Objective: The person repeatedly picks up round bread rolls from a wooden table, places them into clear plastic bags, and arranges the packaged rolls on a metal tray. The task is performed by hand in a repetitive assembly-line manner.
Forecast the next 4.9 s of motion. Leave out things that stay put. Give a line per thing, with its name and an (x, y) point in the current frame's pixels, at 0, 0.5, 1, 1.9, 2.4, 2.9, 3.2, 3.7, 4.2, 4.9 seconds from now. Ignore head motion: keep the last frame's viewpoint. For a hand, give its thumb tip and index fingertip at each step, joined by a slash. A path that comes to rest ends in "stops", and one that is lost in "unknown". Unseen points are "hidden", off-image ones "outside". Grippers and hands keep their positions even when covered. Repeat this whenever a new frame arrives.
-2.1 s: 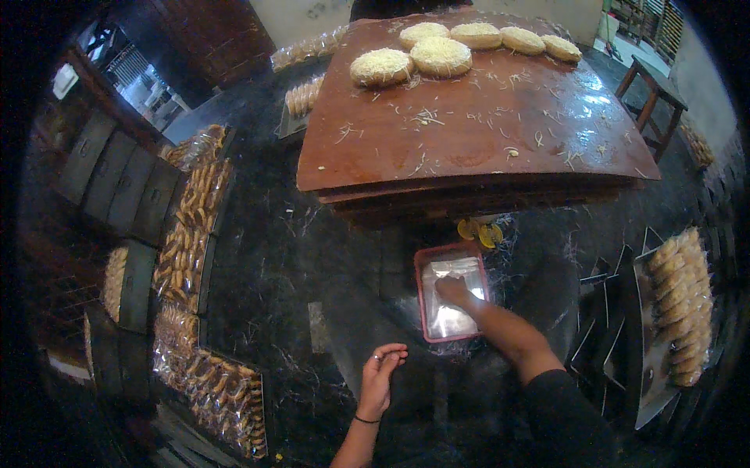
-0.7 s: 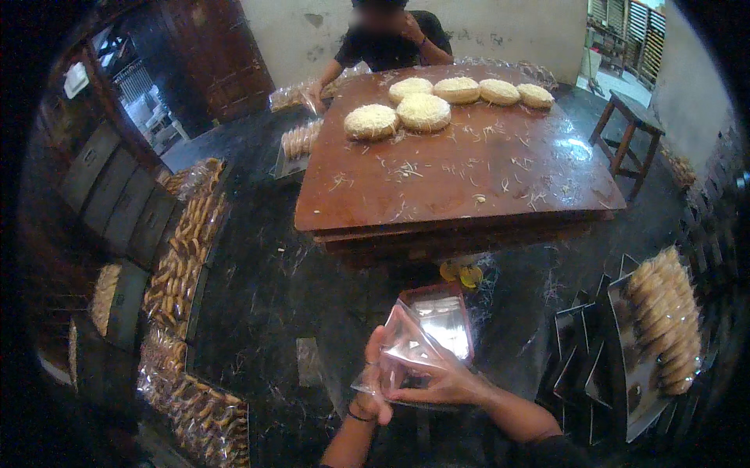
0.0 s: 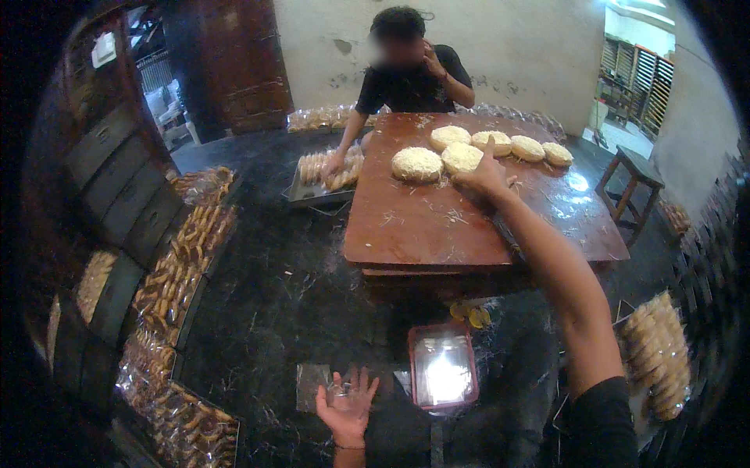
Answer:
round cheese-topped bread roll: (462, 160) (512, 231) (500, 357) (437, 346) (441, 345) (414, 355) (448, 362) (518, 370) (512, 420) (508, 385)
clear plastic bag: (349, 388) (410, 361) (439, 354) (426, 346) (434, 349) (411, 360) (437, 363) (511, 376) (510, 417) (506, 387)
left hand: (319, 385)/(337, 375) (377, 358)/(399, 345) (386, 349)/(411, 332) (396, 352)/(431, 335) (413, 351)/(438, 332) (374, 352)/(420, 339) (407, 357)/(445, 349) (484, 384)/(484, 379) (504, 386)/(503, 374) (480, 390)/(473, 396)
right hand: (455, 177)/(496, 135) (522, 255)/(547, 190) (515, 385)/(527, 298) (439, 378)/(434, 366) (449, 421)/(447, 407) (460, 391)/(455, 378) (477, 375)/(479, 366) (546, 391)/(550, 389) (544, 390)/(543, 386) (532, 403)/(530, 405)

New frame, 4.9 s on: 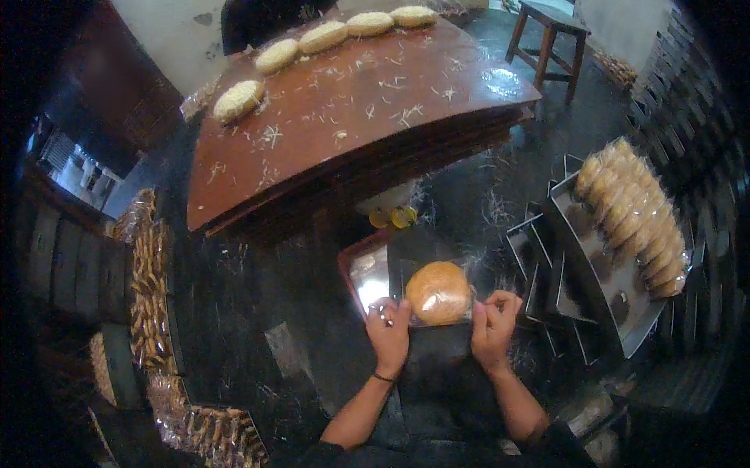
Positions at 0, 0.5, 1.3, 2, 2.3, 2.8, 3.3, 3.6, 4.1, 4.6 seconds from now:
round cheese-topped bread roll: (438, 292) (447, 302) (643, 255) (631, 240) hidden hidden hidden hidden hidden hidden
clear plastic bag: (438, 294) (447, 301) (643, 254) (631, 240) hidden hidden hidden hidden hidden hidden
clear plastic bag: hidden hidden hidden hidden hidden (390, 289) (385, 283) (357, 305) (351, 349) (316, 344)
left hand: (403, 307)/(399, 316) (407, 311)/(417, 304) (378, 310)/(383, 303) (359, 315)/(363, 309) (374, 332)/(378, 325) (345, 366)/(348, 358) (343, 367)/(346, 359) (356, 354)/(359, 343) (299, 317)/(308, 276) (299, 406)/(281, 318)
right hand: (473, 308)/(474, 310) (493, 319)/(477, 295) (635, 248)/(652, 257) (665, 257)/(663, 246) (387, 248)/(384, 232) (380, 295)/(374, 277) (366, 285)/(364, 283) (341, 291)/(337, 290) (384, 363)/(351, 352) (330, 379)/(297, 341)

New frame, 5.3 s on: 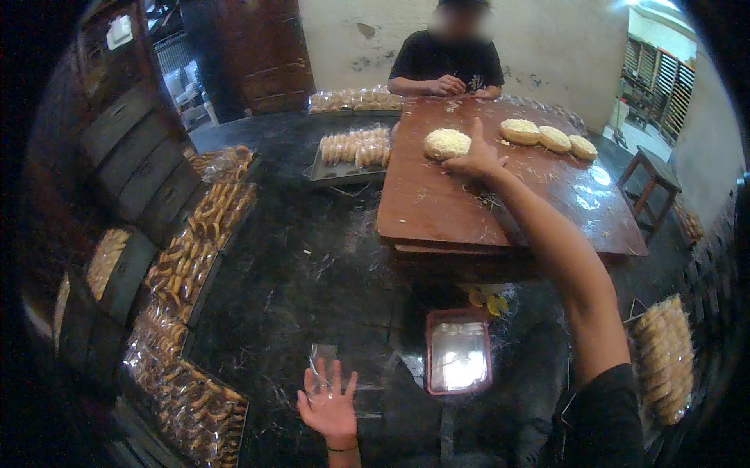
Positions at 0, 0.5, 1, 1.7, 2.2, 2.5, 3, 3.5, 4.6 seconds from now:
round cheese-topped bread roll: (448, 145) (493, 164) (509, 337) (428, 339) (438, 324) (440, 325) (396, 344) (481, 357) (534, 364)
clear plastic bag: (337, 386) (408, 345) (450, 338) (444, 339) (436, 331) (438, 331) (400, 353) (474, 356) (537, 363)
left hand: (297, 391)/(309, 368) (363, 351)/(386, 338) (392, 335)/(421, 318) (372, 345)/(415, 315) (403, 330)/(439, 312) (416, 332)/(437, 311) (366, 345)/(401, 330) (430, 351)/(448, 345) (507, 378)/(503, 380)
right hand: (444, 166)/(479, 118) (497, 182)/(532, 139) (532, 358)/(541, 267) (476, 345)/(484, 321) (453, 385)/(449, 369) (454, 403)/(451, 389) (445, 370)/(441, 364) (510, 354)/(509, 352) (554, 392)/(550, 391)

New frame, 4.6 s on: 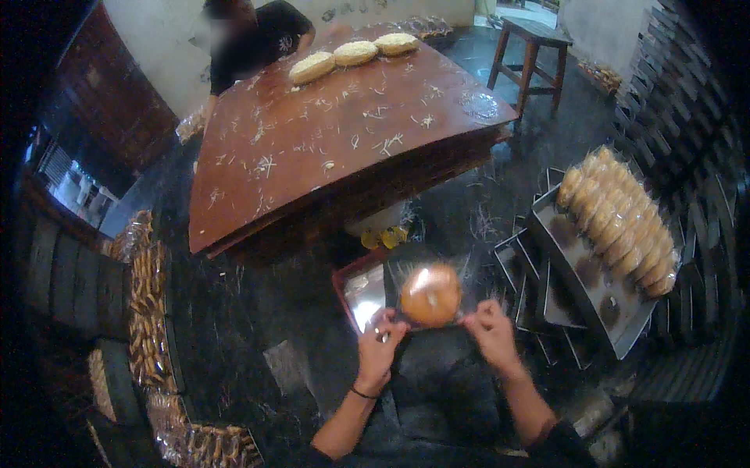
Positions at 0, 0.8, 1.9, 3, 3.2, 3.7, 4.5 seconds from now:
round cheese-topped bread roll: (430, 295) (469, 309) (628, 265) hidden hidden hidden hidden
clear plastic bag: (431, 294) (466, 304) (628, 265) hidden hidden hidden hidden
clear plastic bag: hidden hidden hidden (385, 303) (393, 301) (338, 310) (327, 341)
left hand: (402, 323)/(400, 326) (417, 324)/(432, 317) (374, 324)/(379, 318) (351, 375)/(351, 367) (354, 372)/(352, 364) (333, 345)/(349, 335) (304, 394)/(296, 311)
right hand: (467, 319)/(464, 318) (508, 324)/(484, 301) (639, 262)/(649, 269) (374, 317)/(369, 295) (377, 310)/(375, 302) (326, 310)/(310, 303) (340, 379)/(312, 341)

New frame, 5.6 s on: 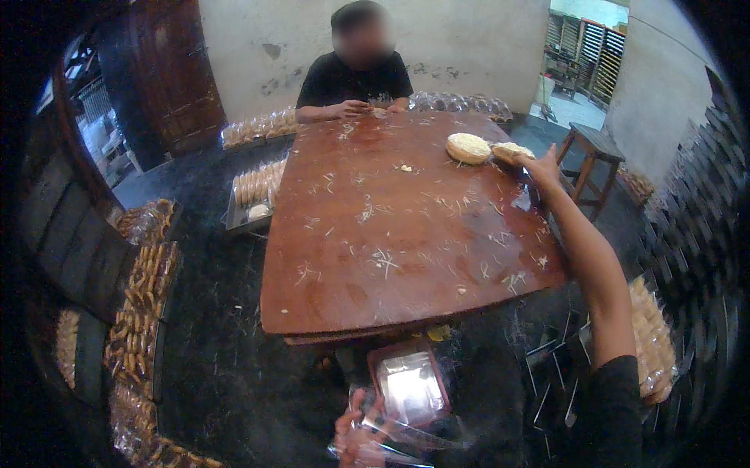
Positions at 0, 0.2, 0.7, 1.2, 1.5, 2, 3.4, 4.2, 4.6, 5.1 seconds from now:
round cheese-topped bread roll: (513, 154) (523, 169) (487, 402) (410, 412) (366, 394) (361, 393) (400, 417) (493, 446) (489, 392) (482, 416)
clear plastic bag: (393, 429) (398, 436) (396, 401) (380, 409) (370, 401) (358, 402) (394, 427) (498, 441) (494, 394) (484, 417)
left hand: (350, 444)/(357, 414) (335, 423)/(359, 400) (339, 402)/(373, 387) (311, 415)/(338, 389) (308, 411)/(334, 378) (329, 403)/(358, 378) (342, 409)/(396, 394) (469, 413)/(465, 401) (453, 412)/(442, 400) (437, 412)/(440, 413)
right hand: (516, 159)/(557, 146) (537, 178)/(570, 161) (513, 411)/(510, 317) (437, 426)/(460, 343) (396, 419)/(421, 358) (370, 417)/(357, 408) (422, 438)/(419, 430) (512, 406)/(510, 398) (509, 415)/(506, 411) (504, 417)/(498, 416)

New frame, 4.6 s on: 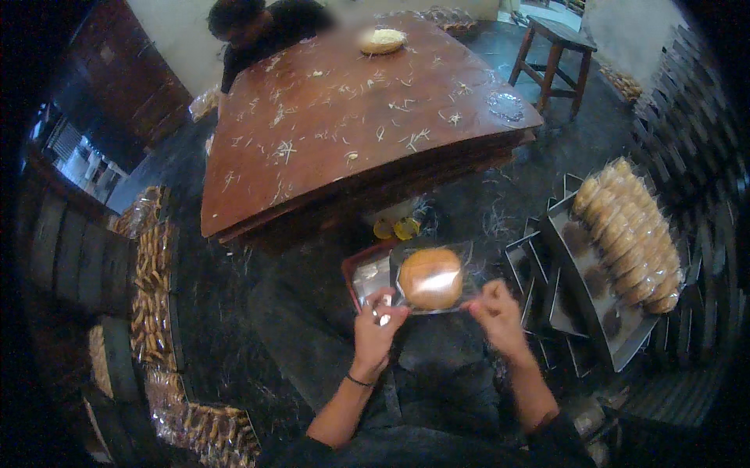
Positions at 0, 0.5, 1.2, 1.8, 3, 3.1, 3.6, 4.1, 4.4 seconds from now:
round cheese-topped bread roll: (431, 278) (434, 309) (658, 330) (645, 301) (665, 277) (665, 277) hidden hidden hidden
clear plastic bag: (432, 278) (434, 309) (661, 332) (645, 301) (665, 277) (665, 277) hidden hidden hidden
left hand: (406, 307)/(394, 295) (395, 310)/(400, 312) (393, 308)/(407, 303) (381, 315)/(389, 310) (436, 274)/(443, 275) (443, 259)/(450, 264) (472, 137)/(478, 181) (653, 142)/(603, 213) unknown
right hand: (468, 309)/(466, 305) (470, 314)/(466, 314) (653, 326)/(661, 327) (649, 294)/(655, 290) (442, 317)/(445, 313) (441, 307)/(446, 307) (655, 295)/(643, 293) unknown

